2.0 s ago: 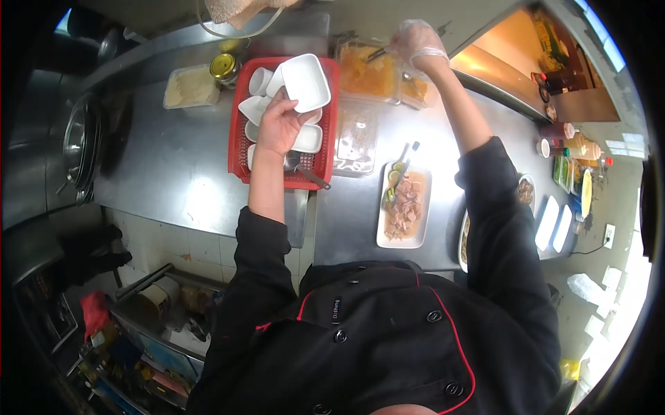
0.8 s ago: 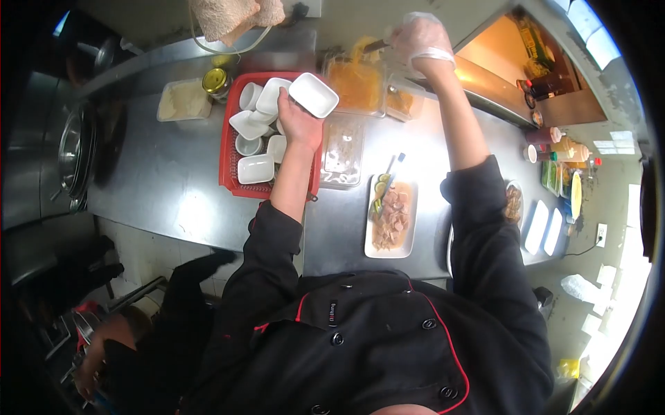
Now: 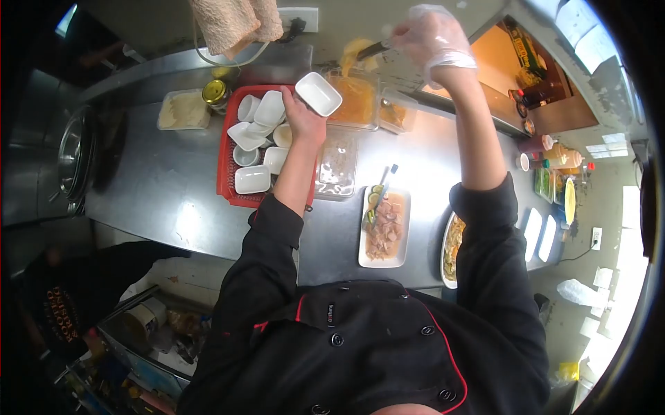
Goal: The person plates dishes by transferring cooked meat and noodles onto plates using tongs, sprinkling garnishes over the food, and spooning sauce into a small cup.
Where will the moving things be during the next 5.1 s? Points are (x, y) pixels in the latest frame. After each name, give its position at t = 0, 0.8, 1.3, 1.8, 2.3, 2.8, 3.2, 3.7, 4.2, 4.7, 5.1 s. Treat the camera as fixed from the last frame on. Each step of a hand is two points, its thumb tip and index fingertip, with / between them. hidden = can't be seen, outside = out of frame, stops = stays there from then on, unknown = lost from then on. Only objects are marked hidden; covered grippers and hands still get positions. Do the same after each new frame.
small white rectangular sauce dish: (318, 93) (325, 103) (309, 110) (296, 117) (310, 112) (309, 111) (320, 104) (319, 108) (325, 125) (394, 182) (460, 266)
small metal tongs: (372, 50) (336, 94) (354, 77) (346, 93) (365, 76) (372, 65) (342, 88) (337, 102) (362, 95) (368, 119) (368, 119)
left hand: (280, 88)/(308, 78) (282, 97)/(317, 86) (271, 106)/(300, 93) (261, 113)/(288, 99) (276, 106)/(301, 95) (274, 105)/(301, 94) (281, 99)/(311, 88) (279, 103)/(310, 90) (281, 116)/(318, 107) (365, 162)/(400, 166) (474, 240)/(474, 251)
right hand: (396, 33)/(401, 36) (355, 88)/(352, 84) (370, 74)/(367, 68) (357, 87)/(359, 83) (382, 72)/(384, 70) (396, 64)/(398, 64) (356, 87)/(360, 82) (357, 101)/(358, 94) (372, 108)/(371, 102) (410, 213)/(414, 203) (461, 279)/(479, 245)

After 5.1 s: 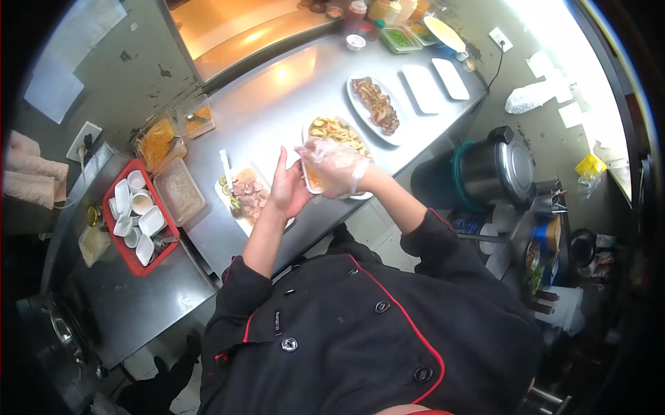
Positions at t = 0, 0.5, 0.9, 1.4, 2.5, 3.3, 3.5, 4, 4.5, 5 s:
small white rectangular sauce dish: (313, 176) (399, 132) stops
small plastic bag of pink meat: hidden (223, 292) (223, 292) (178, 297) (426, 233) (498, 128) (494, 103) (472, 75) (485, 77) (485, 77)
left hand: (282, 147)/(317, 152) (342, 178)/(349, 176) (310, 234)/(312, 226) (186, 290)/(186, 305) (367, 250)/(355, 232) (479, 133)/(468, 132) (483, 107)/(475, 108) (470, 79)/(454, 78) (456, 146)/(452, 150) (413, 271)/(409, 274)
right hand: (321, 187)/(302, 144) (397, 142)/(410, 111) (415, 100)/(425, 83) (422, 88)/(423, 75) (529, 144)/(536, 136) (536, 171)/(542, 165) (539, 158)/(545, 153) (535, 153)/(540, 148) (517, 123)/(519, 114) (507, 116)/(507, 108)

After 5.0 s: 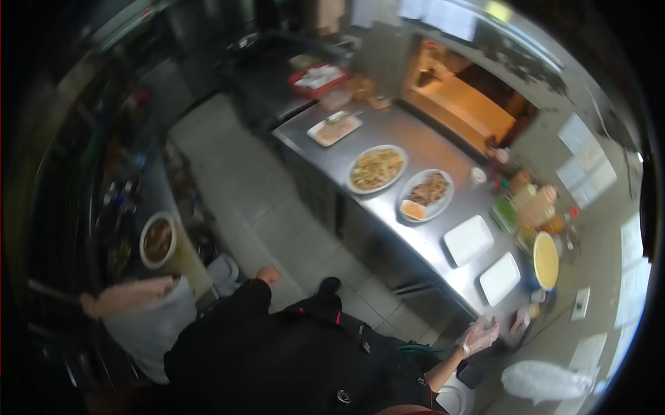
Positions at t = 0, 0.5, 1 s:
left hand: (279, 273)/(276, 274) (265, 282)/(263, 279) (264, 304)/(260, 302)
right hand: (482, 320)/(493, 316) (363, 267)/(364, 256) (340, 279)/(341, 274)

